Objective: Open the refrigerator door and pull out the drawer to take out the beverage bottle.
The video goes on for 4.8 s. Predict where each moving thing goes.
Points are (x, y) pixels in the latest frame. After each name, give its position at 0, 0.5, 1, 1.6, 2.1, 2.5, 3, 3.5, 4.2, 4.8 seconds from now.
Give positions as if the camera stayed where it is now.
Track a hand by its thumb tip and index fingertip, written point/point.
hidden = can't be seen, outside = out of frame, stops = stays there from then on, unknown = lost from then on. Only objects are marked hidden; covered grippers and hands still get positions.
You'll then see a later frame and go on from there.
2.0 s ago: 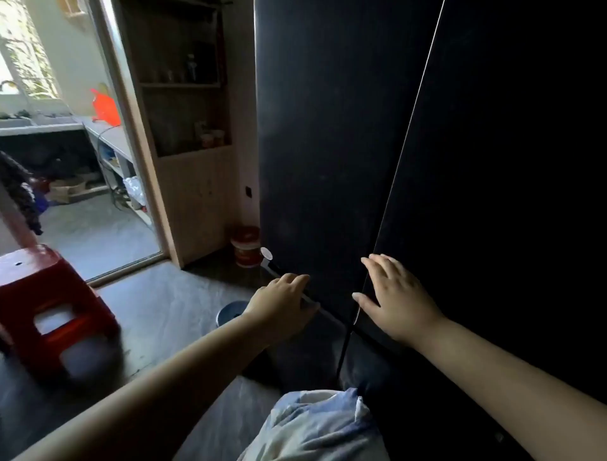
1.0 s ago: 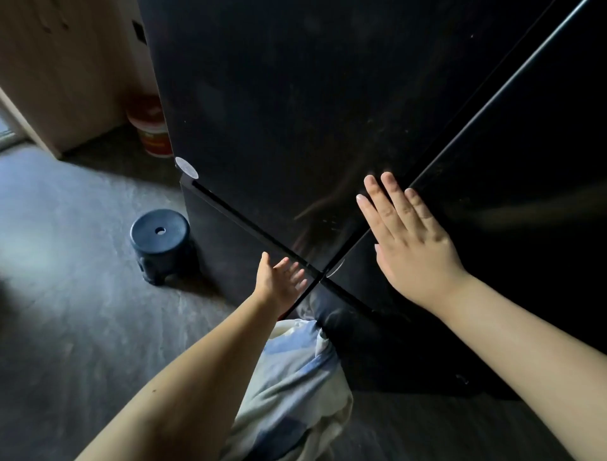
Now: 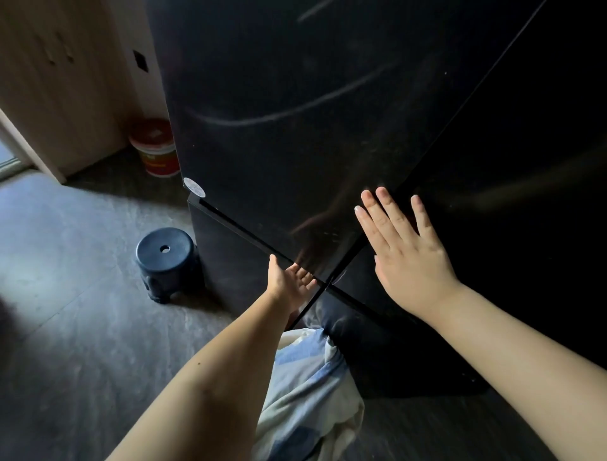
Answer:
black refrigerator door: (322, 109) (244, 150) (277, 56) outside hidden hidden hidden outside outside outside
left hand: (276, 252)/(310, 257) (236, 275)/(270, 292) (184, 147)/(177, 129) (364, 206)/(399, 137) (204, 235)/(271, 160) outside outside outside (13, 236)/outside (1, 220)/(10, 171)
right hand: (377, 248)/(362, 200) (327, 286)/(305, 242) (297, 308)/(274, 261) (340, 287)/(371, 209) (279, 320)/(277, 252) (104, 361)/(64, 292) (93, 335)/(84, 276) (41, 302)/(17, 246) (108, 219)/(128, 174) (107, 215)/(135, 180)

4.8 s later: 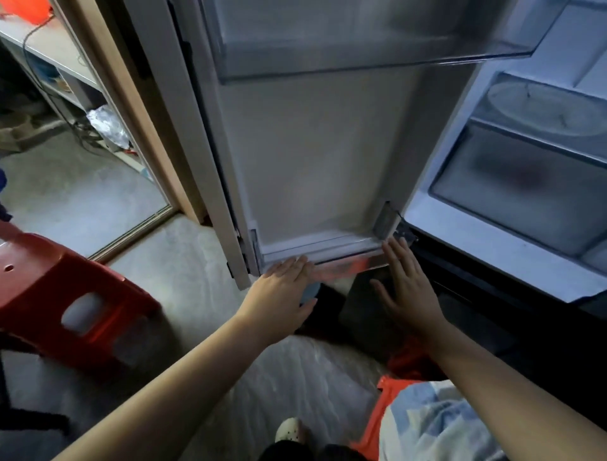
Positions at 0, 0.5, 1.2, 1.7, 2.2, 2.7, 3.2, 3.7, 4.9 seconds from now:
black refrigerator door: (322, 124) (320, 111) (401, 136) stops
clear plastic refrigerator drawer: (522, 188) (522, 188) (522, 188) (520, 199) (519, 201) (525, 210) (523, 216) (526, 217) (535, 224)
left hand: (317, 291)/(314, 248) (403, 268)/(406, 229) (519, 149)/(504, 165) (484, 144)/(499, 164) (477, 145)/(497, 166) (468, 171)/(490, 194) (464, 175)/(481, 206) (471, 182)/(487, 209) (543, 198)/(545, 183)
right hand: (372, 279)/(383, 245) (461, 272)/(484, 249) (603, 191)/(597, 194) outside outside/(597, 197) outside/(592, 234) outside/(592, 257) outside/(596, 257) (601, 215)/(587, 238)

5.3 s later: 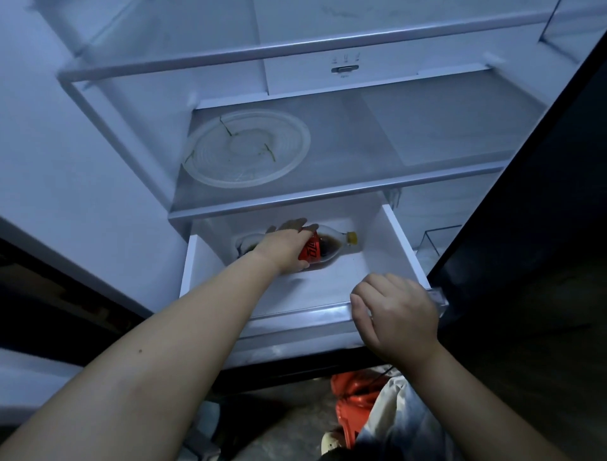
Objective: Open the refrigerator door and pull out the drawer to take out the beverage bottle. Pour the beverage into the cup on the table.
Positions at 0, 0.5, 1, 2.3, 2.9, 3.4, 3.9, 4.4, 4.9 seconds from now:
cola bottle with red label: (299, 247) (300, 262) (304, 262) (258, 382) outside hidden hidden hidden hidden
yellow bottle cap: (351, 239) (356, 253) (361, 249) (257, 233) outside hidden hidden hidden hidden
left hand: (310, 262)/(315, 222) (301, 285)/(310, 236) (305, 286)/(310, 235) (305, 456)/(230, 338) outside unknown
right hand: (355, 284)/(364, 299) (357, 286)/(364, 301) (358, 287)/(364, 300) (354, 302)/(354, 288) unknown

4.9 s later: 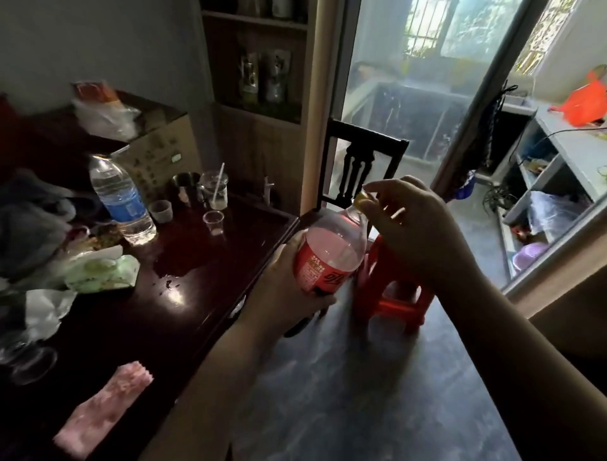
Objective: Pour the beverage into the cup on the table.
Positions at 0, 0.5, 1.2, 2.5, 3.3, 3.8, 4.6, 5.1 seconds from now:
cola bottle with red label: (323, 265) (253, 254) (257, 213) (205, 186) (189, 192) (184, 189) (184, 196) (187, 203)
yellow bottle cap: (364, 202) (272, 192) (266, 155) (221, 144) (205, 149) (197, 144) (201, 148) (206, 159)
left hand: (336, 299)/(310, 227) (268, 282)/(242, 229) (265, 236)/(250, 198) (225, 196)/(194, 169) (205, 205)/(176, 173) (202, 205)/(178, 171) (200, 211)/(172, 177) (202, 216)/(176, 184)
right hand: (359, 199)/(359, 189) (265, 190)/(266, 186) (263, 154)/(263, 155) (214, 140)/(220, 146) (198, 143)/(205, 148) (195, 141)/(197, 143) (199, 143)/(190, 136) (209, 162)/(198, 156)

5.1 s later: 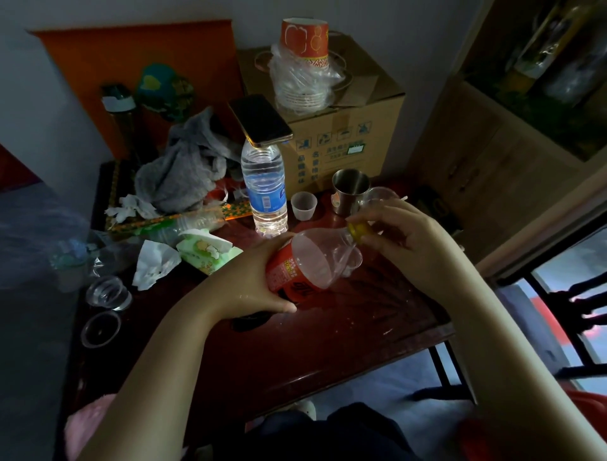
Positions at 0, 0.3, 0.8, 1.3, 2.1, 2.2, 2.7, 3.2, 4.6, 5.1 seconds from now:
cola bottle with red label: (294, 272) (306, 273) (310, 273) (305, 271) (298, 268) (295, 265) (293, 261) stops
yellow bottle cap: (358, 230) (374, 235) (380, 237) (372, 229) (397, 224) (405, 229) (422, 252) (425, 258) (424, 268) (426, 270)
left hand: (299, 310)/(300, 231) (309, 310)/(312, 234) (310, 314)/(326, 241) (302, 312)/(319, 241) (299, 306)/(304, 236) (297, 303)/(301, 233) (295, 291)/(301, 233) (290, 289)/(299, 232) (288, 287)/(293, 226) (290, 286)/(298, 229)
right hand: (360, 238)/(348, 219) (371, 244)/(367, 230) (382, 247)/(371, 220) (366, 236)/(365, 201) (389, 235)/(387, 210) (397, 238)/(398, 217) (412, 261)/(417, 241) (415, 266)/(420, 248) (415, 275)/(419, 256) (418, 277)/(422, 258)

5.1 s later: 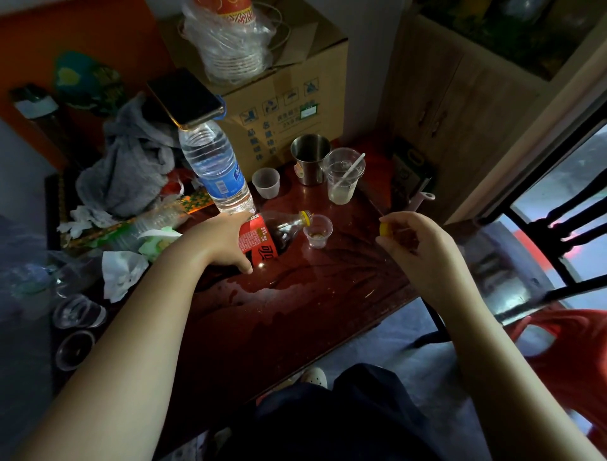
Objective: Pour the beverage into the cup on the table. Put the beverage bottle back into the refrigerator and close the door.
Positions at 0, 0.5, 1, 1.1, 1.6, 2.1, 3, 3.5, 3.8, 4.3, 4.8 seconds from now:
cola bottle with red label: (254, 241) (256, 240) (257, 239) (256, 239) (251, 243) (256, 243) (257, 287) (255, 406) outside hidden hidden
yellow bottle cap: (384, 229) (386, 228) (386, 226) (386, 226) (386, 227) (368, 223) (284, 217) (264, 322) outside hidden hidden
left hand: (255, 271)/(254, 210) (254, 271)/(253, 206) (254, 271)/(253, 208) (253, 270)/(253, 208) (251, 272)/(249, 211) (269, 270)/(257, 211) (285, 313)/(234, 255) (301, 424)/(216, 379) outside unknown
right hand: (377, 238)/(379, 217) (379, 237)/(381, 216) (378, 236)/(381, 215) (378, 236)/(381, 215) (378, 237)/(381, 218) (360, 234)/(361, 214) (284, 227)/(274, 207) (279, 332)/(241, 326) outside unknown

